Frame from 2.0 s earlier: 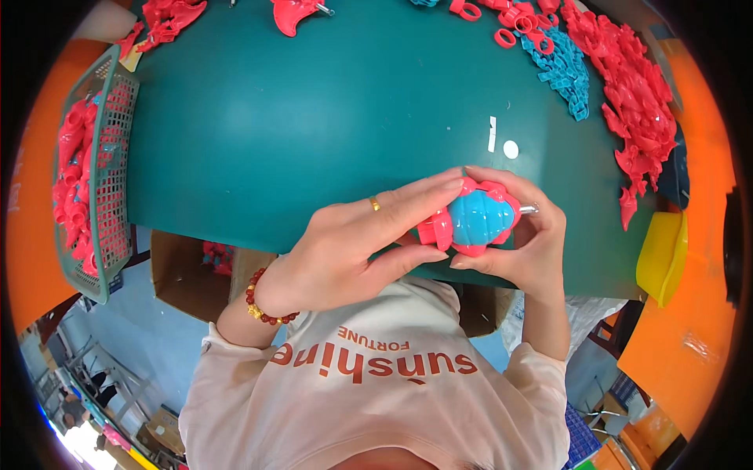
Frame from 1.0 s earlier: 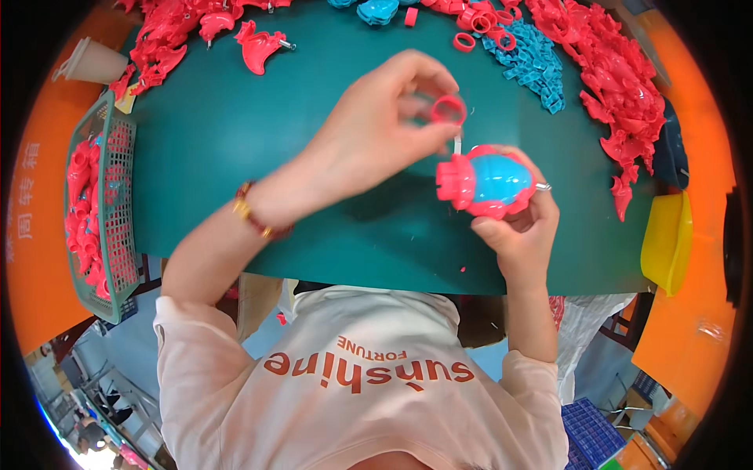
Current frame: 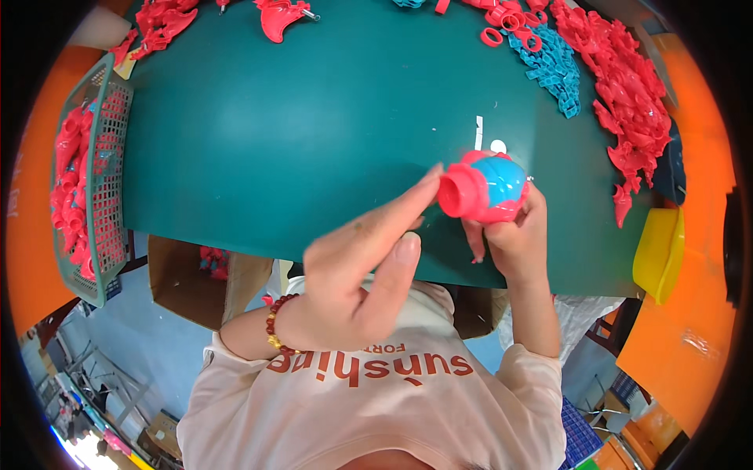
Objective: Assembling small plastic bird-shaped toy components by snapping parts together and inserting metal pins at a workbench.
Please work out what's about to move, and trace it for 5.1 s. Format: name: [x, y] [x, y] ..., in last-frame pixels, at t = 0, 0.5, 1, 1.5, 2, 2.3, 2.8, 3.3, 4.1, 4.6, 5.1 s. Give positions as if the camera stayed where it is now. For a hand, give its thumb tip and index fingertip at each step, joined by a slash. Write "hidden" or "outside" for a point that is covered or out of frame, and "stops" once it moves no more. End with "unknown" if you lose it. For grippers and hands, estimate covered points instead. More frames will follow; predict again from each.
red and blue assembled toy: [492, 187] [435, 239] [68, 141] hidden hidden hidden hidden hidden hidden hidden hidden
red toy half-shell with metal spring: [279, 18] [279, 18] [279, 18] [288, 55] [358, 156] [404, 181] [398, 177] [409, 181] [421, 194] [402, 207] [394, 212]
small blue toothed insert: hidden hidden hidden hidden [500, 88] [489, 96] [494, 112] [488, 134] [437, 168] [430, 198] [425, 206]
left hand: [404, 235]/[417, 163] [414, 291]/[420, 189] [74, 135]/[59, 115] [269, 35]/[271, 18] [322, 147]/[353, 124] [378, 182]/[398, 147] [380, 183]/[392, 143] [397, 197]/[400, 147] [424, 227]/[413, 153] [380, 220]/[408, 171] [323, 182]/[401, 171]
right hand: [468, 231]/[471, 163] [425, 264]/[433, 200] [463, 188]/[452, 171] [529, 67]/[526, 56] [516, 99]/[515, 86] [508, 109]/[504, 96] [507, 127]/[509, 115] [504, 150]/[503, 132] [456, 184]/[455, 173] [439, 215]/[435, 190] outside

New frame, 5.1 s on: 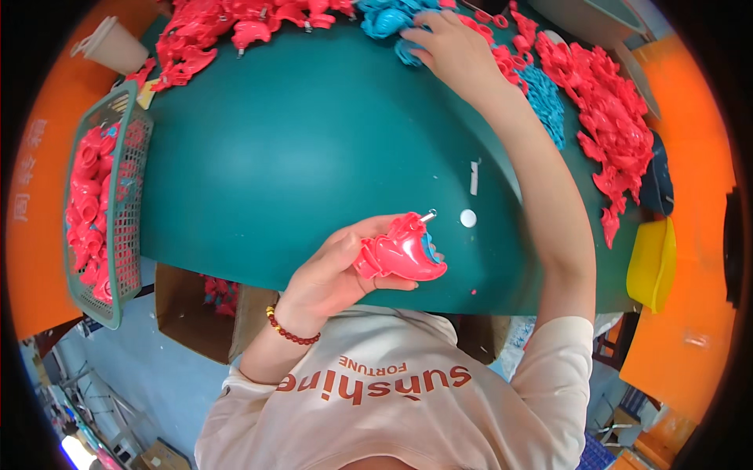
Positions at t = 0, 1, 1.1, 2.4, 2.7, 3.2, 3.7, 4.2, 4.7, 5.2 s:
red toy half-shell with metal spring: [402, 253] [395, 260] [398, 261] [412, 278] [423, 258] [434, 273] [422, 262] [405, 247] [410, 259] [428, 246]
small blue toothed insert: [429, 247] [421, 262] [423, 263] [429, 267] [437, 238] [449, 254] [436, 245] [432, 226] hidden hidden
blue ribbed shell piece: [409, 51] [405, 230] [402, 233] [396, 260] [397, 247] [403, 267] [397, 270] [403, 266] [429, 267] [442, 256]
plain red toy half-shell: hidden hidden hidden hidden [617, 176] [459, 223] [482, 221] [436, 259] [449, 259] [456, 269]
left hand: [345, 227]/[408, 216] [342, 191]/[432, 217] [344, 190]/[432, 217] [386, 231]/[421, 234] [383, 227]/[422, 226] [382, 244]/[431, 230] [389, 264]/[425, 235] [403, 279]/[413, 215] [420, 311]/[418, 210] [425, 295]/[433, 216]
right hand: [421, 50]/[415, 31] [443, 219]/[443, 210] [440, 222]/[438, 214] [516, 212]/[515, 192] [605, 192]/[606, 181] [461, 272]/[470, 196] [473, 263]/[488, 187] [423, 302]/[444, 196] [441, 299]/[433, 207] [436, 299]/[455, 216]

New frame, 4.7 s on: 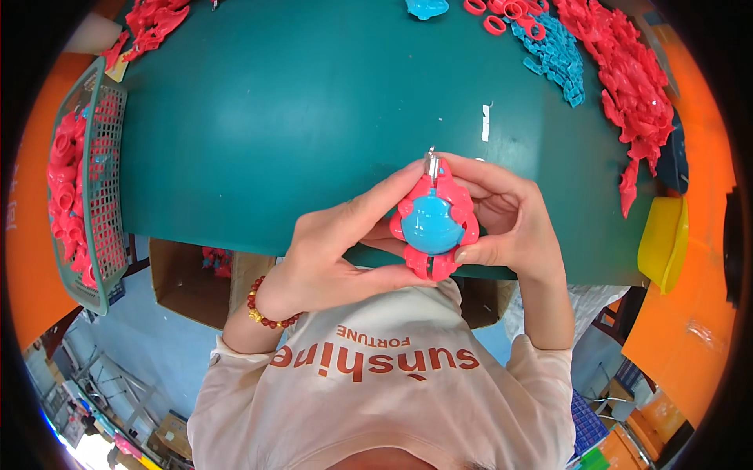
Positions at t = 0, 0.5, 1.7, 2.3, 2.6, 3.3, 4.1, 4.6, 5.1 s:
red toy half-shell with metal spring: [409, 214] [431, 198] [544, 155] [503, 183] [486, 199] [459, 205] [60, 214] hidden hidden
blue ribbed shell piece: [432, 224] [448, 211] [545, 170] [517, 203] [484, 222] [411, 215] hidden hidden hidden
plain red toy half-shell: [456, 214] [464, 226] [539, 190] [508, 233] [476, 250] [456, 237] hidden hidden hidden
red plastic ring: [495, 25] [495, 25] [487, 59] [445, 212] [428, 209] hidden hidden hidden hidden
red plastic toy piece: hidden hidden hidden hidden hidden hidden hidden outside [589, 23]
left hand: [421, 274]/[418, 154] [426, 256]/[437, 162] [477, 74]/[478, 56] [458, 239]/[464, 167] [434, 216]/[433, 157] [447, 261]/[457, 170] [56, 219]/[34, 216] [101, 134]/[84, 102] [212, 65]/[221, 32]
right hand: [446, 262]/[437, 152] [440, 261]/[463, 163] [506, 193]/[547, 141] [472, 281]/[484, 167] [436, 261]/[483, 168] [445, 255]/[464, 189] [534, 18]/[527, 11] outside [589, 25]/[593, 21]

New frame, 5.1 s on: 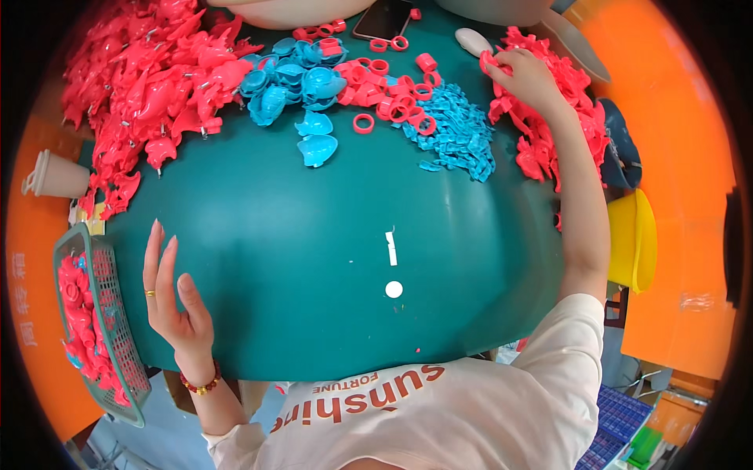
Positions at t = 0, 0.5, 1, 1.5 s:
red plastic toy piece: [492, 65] [504, 135] hidden hidden
left hand: [177, 272]/[172, 237] [194, 268]/[199, 243] [194, 263]/[204, 247] [251, 195]/[247, 165]
right hand: [491, 68]/[496, 59] [527, 149]/[529, 131] [464, 92]/[454, 81] [284, 36]/[281, 23]

